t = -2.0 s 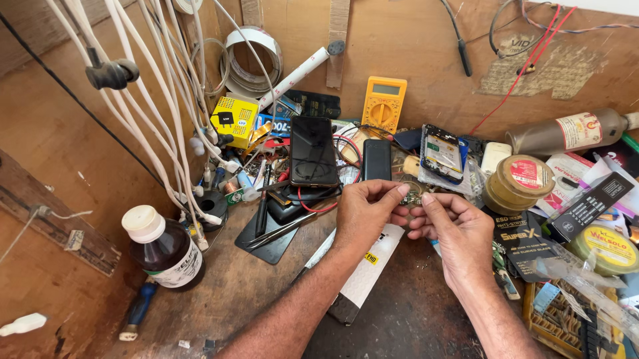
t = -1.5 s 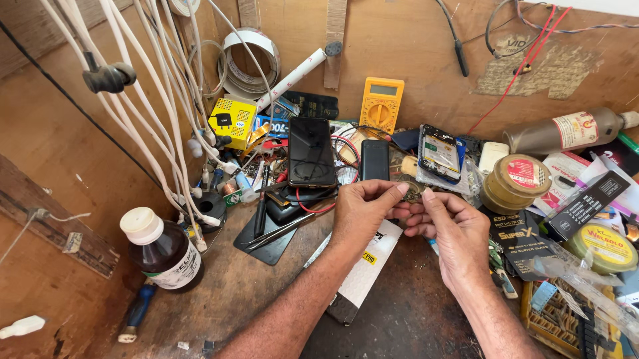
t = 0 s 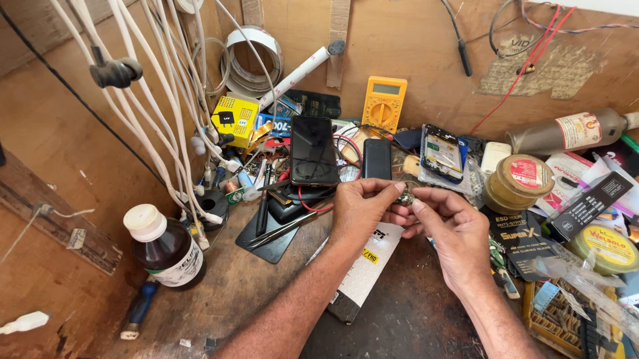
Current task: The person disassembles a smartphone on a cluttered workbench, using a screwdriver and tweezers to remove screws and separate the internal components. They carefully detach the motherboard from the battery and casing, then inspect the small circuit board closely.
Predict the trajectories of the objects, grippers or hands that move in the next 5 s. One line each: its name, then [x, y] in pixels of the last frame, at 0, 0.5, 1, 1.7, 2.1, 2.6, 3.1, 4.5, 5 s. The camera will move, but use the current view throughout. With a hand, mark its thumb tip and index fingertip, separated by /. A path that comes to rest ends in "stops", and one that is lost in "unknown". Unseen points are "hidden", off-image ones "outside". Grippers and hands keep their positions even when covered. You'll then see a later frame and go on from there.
small green circuit board: [405, 198] [414, 201] [416, 197] [417, 196] [417, 200] [417, 194] [419, 194] [417, 194] [432, 196]
left hand: [400, 185]/[403, 189] [403, 184]/[406, 200] [403, 192]/[405, 191] [402, 189]/[406, 187] [403, 194]/[408, 191] [400, 190]/[405, 188] [401, 192]/[406, 188] [403, 191]/[410, 184] [410, 218]/[404, 189]
right hand: [419, 205]/[415, 190] [428, 198]/[424, 201] [433, 196]/[423, 197] [426, 202]/[421, 193] [425, 202]/[417, 191] [419, 206]/[426, 189] [424, 204]/[429, 188] [426, 199]/[423, 189] [442, 202]/[441, 189]

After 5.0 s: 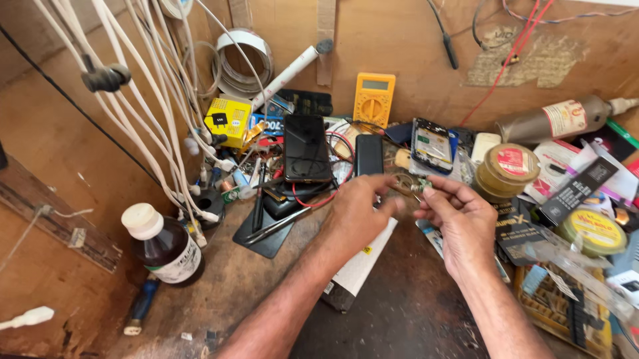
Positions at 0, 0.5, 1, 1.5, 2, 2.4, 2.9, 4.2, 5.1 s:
small green circuit board: [422, 186] [432, 184] [457, 177] [484, 170] [401, 233] [395, 250] [397, 247] [398, 247] [406, 241]
white KDM battery package: [359, 259] [319, 235] stops
yellow-green tweezers: hidden [441, 220] [441, 220] [456, 216] [457, 221] stops
left hand: [401, 209]/[394, 181] [366, 242]/[360, 203] [474, 310]/[419, 243] [484, 264]/[452, 216] [359, 238]/[361, 212] [350, 243]/[344, 219] [351, 241]/[352, 221] [352, 242]/[355, 223] [394, 233]/[389, 215]
right hand: [432, 192]/[431, 180] [440, 192]/[441, 181] [463, 184]/[465, 174] [488, 178]/[494, 167] [415, 232]/[410, 225] [404, 245]/[405, 239] [400, 258]/[409, 244] [404, 259]/[414, 246] [410, 253]/[417, 232]

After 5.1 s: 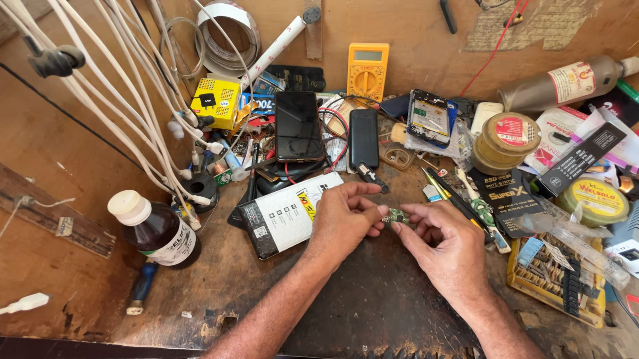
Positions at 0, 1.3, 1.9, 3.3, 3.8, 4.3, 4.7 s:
left hand: [383, 208]/[378, 191] [375, 209]/[376, 194] [373, 207]/[377, 194] [376, 209]/[379, 196] [379, 210]/[378, 196] [377, 208]/[379, 197] [381, 204]/[388, 213]
right hand: [399, 229]/[406, 207] [404, 225]/[410, 218] [399, 232]/[402, 226] [405, 222]/[407, 209] [415, 214]/[410, 198] [403, 224]/[406, 202] [407, 225]/[406, 217]

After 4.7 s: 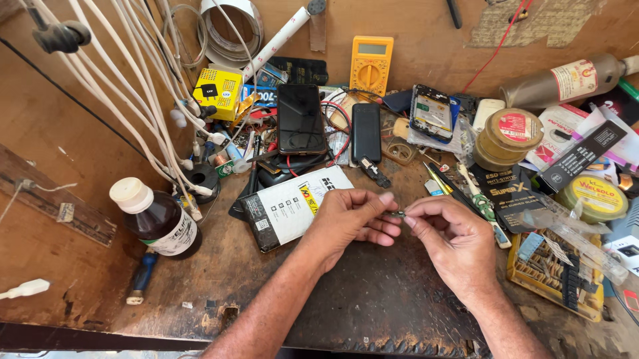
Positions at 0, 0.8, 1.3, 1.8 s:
left hand: [386, 199]/[393, 208] [398, 216]/[403, 205] [381, 196]/[386, 198] [383, 198]/[388, 196]
right hand: [412, 221]/[411, 212] [416, 212]/[414, 199] [406, 220]/[408, 207] [406, 220]/[410, 206]

